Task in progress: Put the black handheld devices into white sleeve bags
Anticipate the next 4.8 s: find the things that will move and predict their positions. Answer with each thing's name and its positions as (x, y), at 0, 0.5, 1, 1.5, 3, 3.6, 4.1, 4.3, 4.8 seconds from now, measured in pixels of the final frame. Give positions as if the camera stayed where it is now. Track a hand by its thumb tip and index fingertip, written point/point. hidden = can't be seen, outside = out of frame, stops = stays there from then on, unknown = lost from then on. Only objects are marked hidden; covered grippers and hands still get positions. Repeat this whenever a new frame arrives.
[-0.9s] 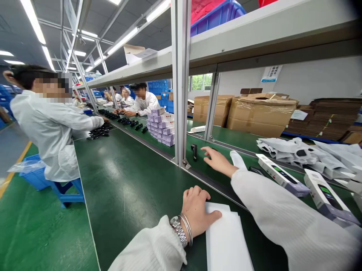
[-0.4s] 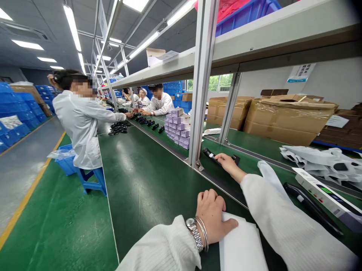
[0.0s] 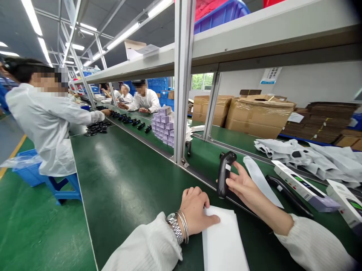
black handheld device: (225, 173) (232, 177) (226, 186) hidden hidden hidden hidden hidden hidden
white sleeve bag: (222, 241) (225, 241) (229, 241) (233, 201) (269, 171) (269, 171) hidden hidden hidden
left hand: (219, 223)/(208, 209) (211, 201)/(209, 208) (221, 206)/(219, 208) (203, 186)/(203, 192) (206, 208)/(206, 200) stops
right hand: (228, 177)/(230, 160) (231, 184)/(238, 165) (226, 190)/(227, 170) (230, 170)/(230, 175) (214, 194)/(212, 198) stops

